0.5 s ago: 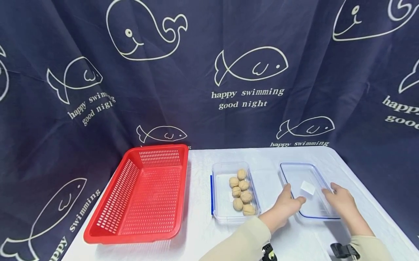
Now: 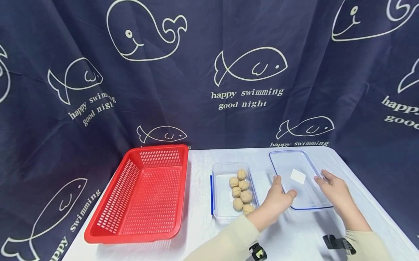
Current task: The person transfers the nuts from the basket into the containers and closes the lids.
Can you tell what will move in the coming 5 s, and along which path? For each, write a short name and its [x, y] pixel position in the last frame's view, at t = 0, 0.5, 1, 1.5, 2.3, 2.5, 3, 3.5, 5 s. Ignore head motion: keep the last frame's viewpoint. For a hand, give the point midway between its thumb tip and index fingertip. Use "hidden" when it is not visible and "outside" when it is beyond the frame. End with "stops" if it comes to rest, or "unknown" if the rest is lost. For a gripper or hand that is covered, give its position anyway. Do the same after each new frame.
clear plastic lid with blue rim: [300, 178] [275, 171] [250, 169] [239, 161] [238, 156] [242, 160] [239, 172] [238, 181] [236, 189]
left hand: [292, 184] [266, 178] [239, 175] [225, 167] [215, 161] [215, 161] [218, 167] [217, 172] [218, 180]
right hand: [325, 174] [301, 168] [275, 166] [265, 162] [271, 152] [268, 153] [261, 166] [261, 171] [255, 179]

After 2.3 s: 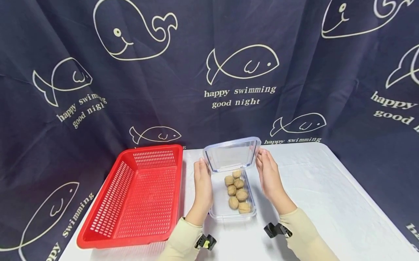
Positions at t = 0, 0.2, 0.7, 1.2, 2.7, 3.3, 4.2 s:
clear plastic lid with blue rim: [232, 154] [236, 158] [233, 171] [233, 180] [231, 187] stops
left hand: [209, 160] [209, 160] [212, 167] [212, 171] [213, 179] [210, 186] [213, 187]
right hand: [265, 149] [262, 151] [255, 164] [255, 169] [249, 177] [253, 184] [254, 183]

